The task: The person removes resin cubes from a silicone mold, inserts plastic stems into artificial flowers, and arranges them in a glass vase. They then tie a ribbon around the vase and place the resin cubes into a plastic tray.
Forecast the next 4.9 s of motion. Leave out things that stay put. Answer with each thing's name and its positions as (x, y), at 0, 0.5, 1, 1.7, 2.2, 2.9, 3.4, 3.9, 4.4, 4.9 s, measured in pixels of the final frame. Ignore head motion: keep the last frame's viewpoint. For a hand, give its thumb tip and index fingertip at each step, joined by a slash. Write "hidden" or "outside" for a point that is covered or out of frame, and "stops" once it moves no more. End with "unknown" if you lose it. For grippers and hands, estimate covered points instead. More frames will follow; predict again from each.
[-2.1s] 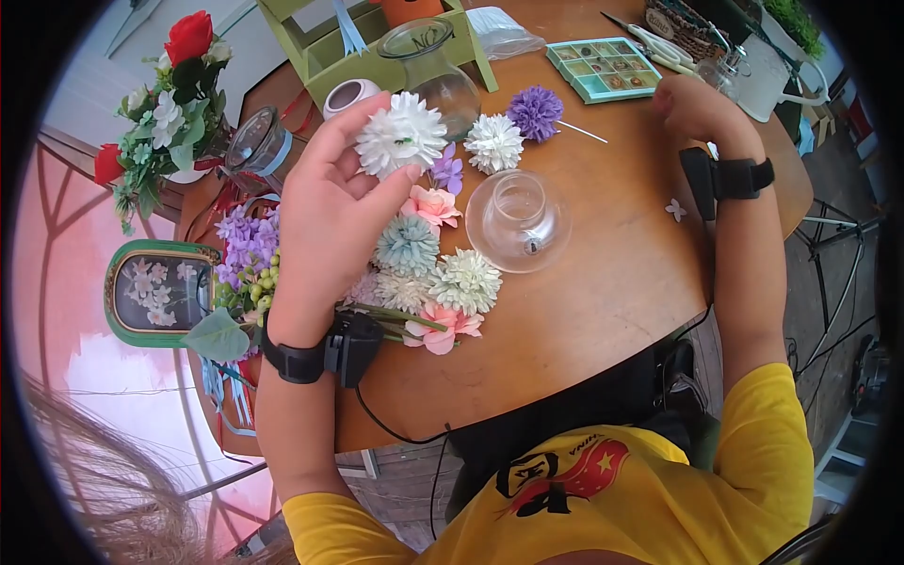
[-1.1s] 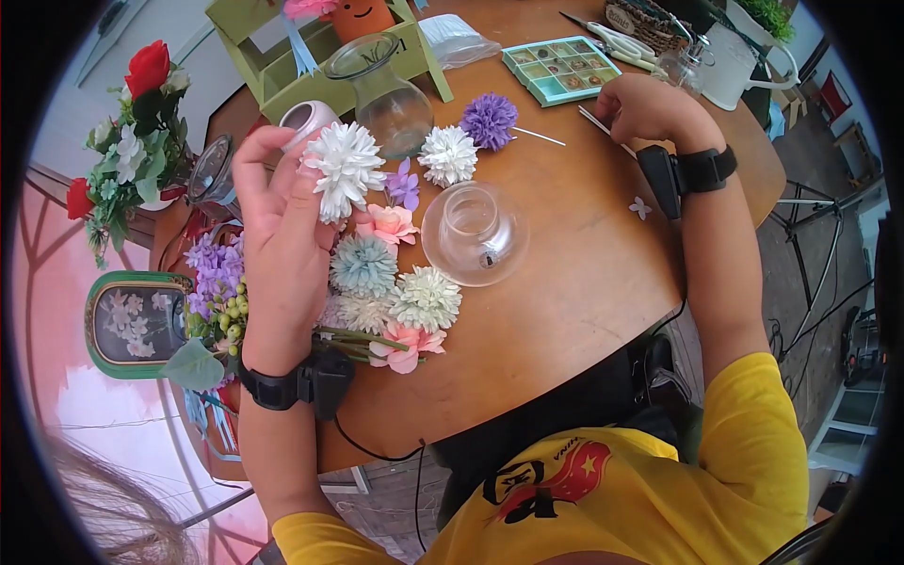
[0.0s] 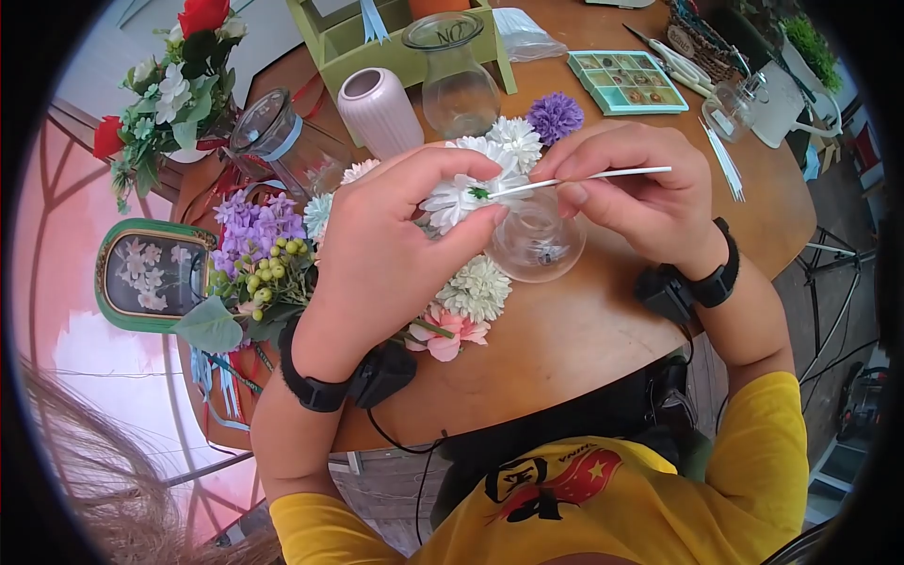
white artificial chrysanthemum: (466, 191) (473, 196) (475, 213) (561, 55) (570, 73) (585, 114) stops
blue-green artificial chrysanthemum: hidden hidden hidden hidden (430, 238) (436, 182) (466, 161) (472, 179) (477, 189) (479, 195)
white plastic stem: (579, 178) (574, 186) (572, 204) (649, 65) (624, 70) (628, 164) stops
white plastic stem: (664, 153) (664, 153) (664, 153) (664, 153) (664, 153) (664, 153) (659, 157) (690, 75) (625, 178) (615, 188)
left hand: (487, 216)/(479, 171) (491, 217)/(480, 174) (501, 225)/(495, 181) (457, 208)/(453, 136) (437, 256)/(433, 201) (442, 173)/(448, 124) (459, 174)/(464, 111) (448, 159)/(449, 135) (481, 175)/(453, 160) (490, 186)/(461, 167)
right hand: (572, 199)/(558, 175) (566, 197)/(553, 183) (557, 211)/(545, 198) (620, 68)/(612, 55) (603, 79)/(596, 73) (659, 126)/(661, 115) (667, 158)/(663, 139) (667, 79)/(666, 59) (604, 194)/(614, 166) (593, 204)/(602, 176)

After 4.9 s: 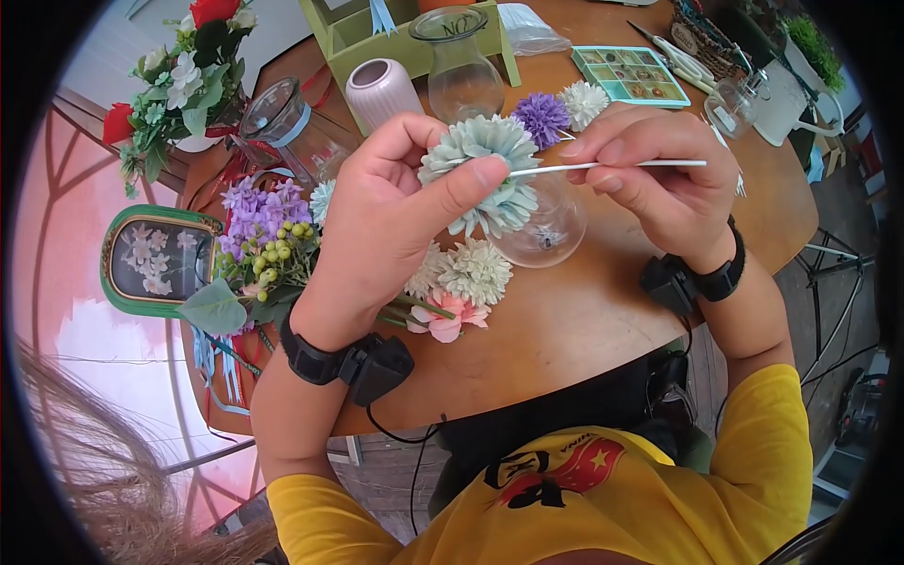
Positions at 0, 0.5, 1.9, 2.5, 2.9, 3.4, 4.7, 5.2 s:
blue-green artificial chrysanthemum: (480, 174) (470, 170) (546, 61) (587, 111) (579, 121) stops
cream-green artificial chrysanthemum: (476, 273) (476, 273) (476, 273) (476, 273) (486, 271) (463, 227) (413, 111) (443, 135)
white plastic stem: (607, 165) (599, 167) (645, 71) (607, 159) stops
white plastic stem: hidden hidden hidden hidden hidden (714, 130) (560, 73) (567, 65)
left hand: (491, 168)/(464, 150) (487, 155)/(462, 143) (479, 171)/(459, 117) (430, 228)/(430, 197) (474, 290)/(474, 239) (432, 225)/(459, 191) (375, 110)/(374, 77) (408, 129)/(404, 120)
right hand: (590, 185)/(598, 158) (587, 185)/(593, 163) (628, 87)/(624, 67) (610, 131)/(616, 125) (725, 145)/(730, 143) (719, 167)/(719, 157) (645, 40)/(624, 37) (646, 63)/(627, 43)

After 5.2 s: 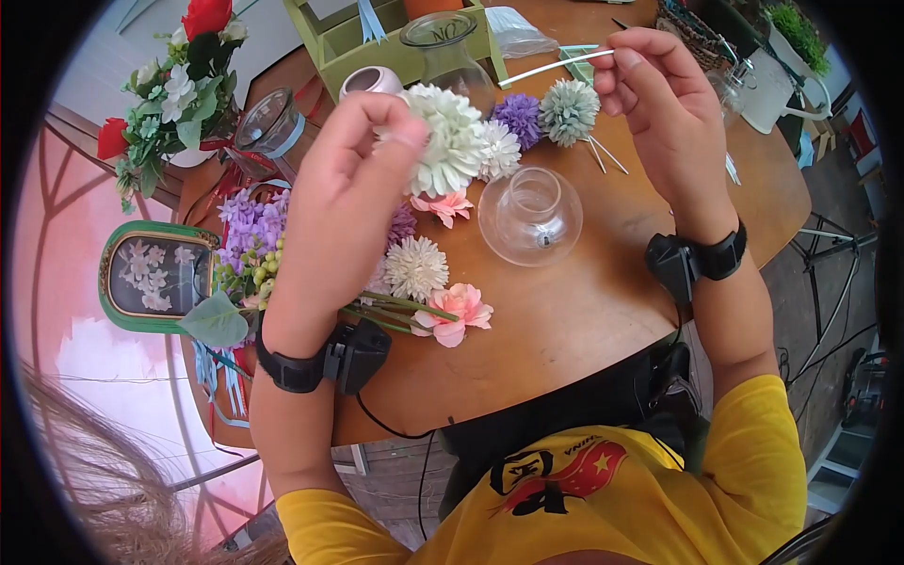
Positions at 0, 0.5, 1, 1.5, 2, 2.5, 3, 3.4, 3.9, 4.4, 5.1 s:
cream-green artificial chrysanthemum: (439, 138) (463, 149) (467, 154) (462, 150) (531, 39) (609, 91) (645, 118) stops
pink artificial rose: (444, 205) (444, 205) (444, 205) (444, 205) (444, 205) (451, 208) (452, 144) (449, 141) (436, 124) (441, 129) (441, 134)
white plastic stem: (557, 65) (534, 117) (533, 123) (527, 125) (594, 43) (619, 141) (629, 153) stops
left hand: (404, 134)/(400, 125) (459, 175)/(445, 134) (464, 182)/(454, 140) (453, 176)/(452, 141) (447, 185)/(436, 131) (442, 223)/(442, 190) (442, 164)/(430, 138) (442, 143)/(445, 103) (420, 126)/(433, 100) (430, 134)/(436, 103) (430, 132)/(444, 108)
right hand: (633, 59)/(614, 41) (614, 97)/(597, 77) (593, 115)/(576, 94) (587, 127)/(565, 103) (635, 53)/(629, 44) (659, 108)/(665, 108) (678, 139)/(677, 131) (674, 140)/(675, 137) (679, 136)/(679, 136) (672, 144)/(676, 136) (680, 117)/(677, 120)

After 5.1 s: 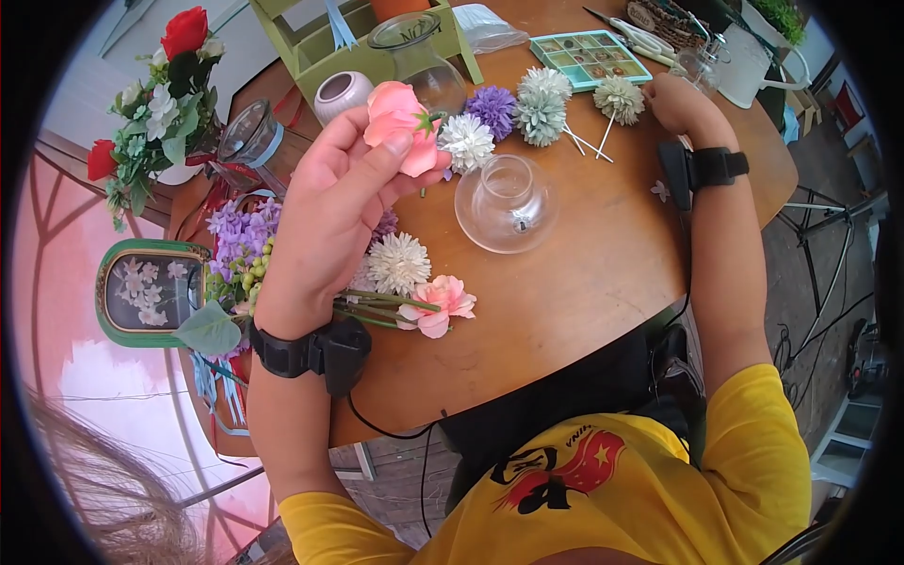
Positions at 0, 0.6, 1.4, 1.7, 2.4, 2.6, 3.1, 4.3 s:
pink artificial rose: (403, 127) (423, 134) (438, 143) (444, 146) (434, 133) (429, 130) (426, 128) (420, 126)
white plastic stem: hidden (536, 81) (527, 85) (526, 93) (518, 104) (520, 97) (527, 90) (521, 83)
white plastic stem: hidden (595, 132) (589, 146) (583, 155) (570, 167) (577, 162) (590, 154) (605, 141)
left hand: (394, 128)/(410, 105) (421, 138)/(429, 118) (423, 135)/(443, 125) (429, 140)/(447, 130) (432, 143)/(437, 124) (426, 141)/(433, 122) (426, 140)/(433, 122) (420, 137)/(428, 120)
right hand: (655, 98)/(653, 100) (567, 63)/(554, 48) (568, 79)/(560, 55) (558, 95)/(552, 71) (546, 113)/(544, 92) (556, 100)/(552, 81) (570, 91)/(566, 69) (587, 75)/(586, 53)

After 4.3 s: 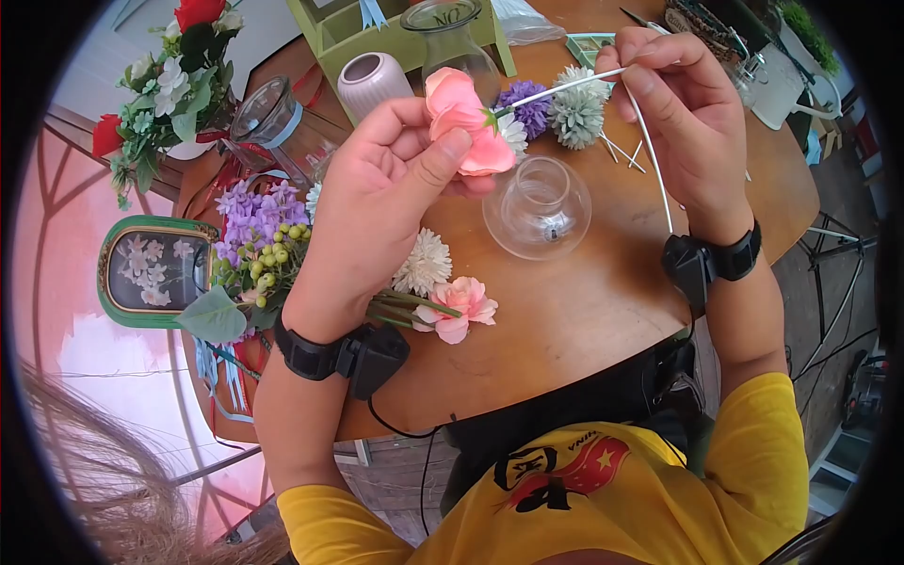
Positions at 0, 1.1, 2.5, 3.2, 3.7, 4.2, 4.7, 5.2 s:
pink artificial rose: (468, 123) (475, 131) (484, 138) (482, 136) (477, 129) (474, 127) (463, 104) (421, 106)
white plastic stem: (572, 85) (571, 86) (573, 102) (575, 100) (580, 91) (580, 87) (586, 74) (542, 88)
white plastic stem: (654, 158) (647, 158) (638, 175) (641, 175) (635, 167) (638, 168) (641, 160) (602, 177)
left hand: (458, 131)/(466, 113) (464, 137)/(469, 114) (466, 141)/(480, 128) (465, 137)/(478, 125) (459, 132)/(474, 114) (457, 135)/(470, 118) (426, 117)/(455, 103) (454, 139)/(416, 88)
right hand: (642, 86)/(645, 62) (632, 80)/(627, 58) (616, 106)/(618, 85) (622, 103)/(624, 82) (620, 95)/(611, 63) (625, 93)/(617, 61) (631, 85)/(628, 55) (595, 104)/(586, 71)

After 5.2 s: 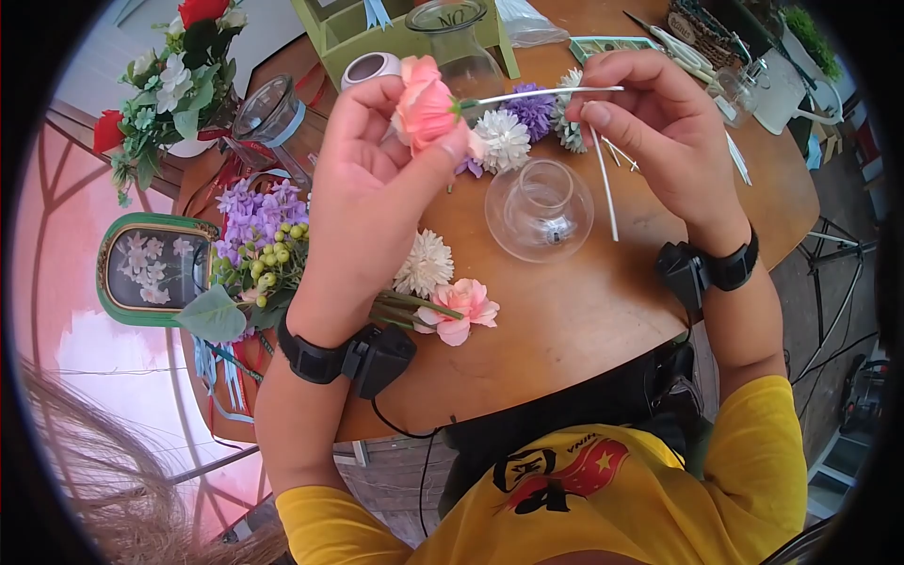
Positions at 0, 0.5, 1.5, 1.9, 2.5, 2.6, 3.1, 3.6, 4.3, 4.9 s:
pink artificial rose: (429, 107) (469, 128) (635, 109) (628, 113) (628, 113) (628, 113) hidden hidden hidden hidden
pale pink artificial chrysanthemum: hidden hidden (392, 177) (408, 180) (447, 137) (456, 138) (491, 157) (500, 161) stops
white plastic stem: (551, 92) (547, 139) (655, 156) (651, 169) (651, 169) (651, 169) hidden hidden hidden hidden
white plastic stem: (606, 181) hidden hidden (657, 92) (618, 104) (617, 105) (579, 137) (583, 169) stops
left hand: (459, 140)/(422, 88) (476, 163)/(462, 113) (411, 186)/(398, 160) (396, 188)/(407, 152) (429, 129)/(421, 91) (437, 129)/(428, 92) (482, 158)/(449, 105) (495, 173)/(459, 113) (492, 180)/(460, 119) (493, 190)/(472, 133)
right hand: (600, 108)/(591, 75) (609, 139)/(604, 108) (636, 112)/(657, 99) (647, 96)/(642, 72) (618, 74)/(611, 42) (616, 75)/(609, 42) (587, 148)/(570, 128) (573, 179)/(567, 160) stops

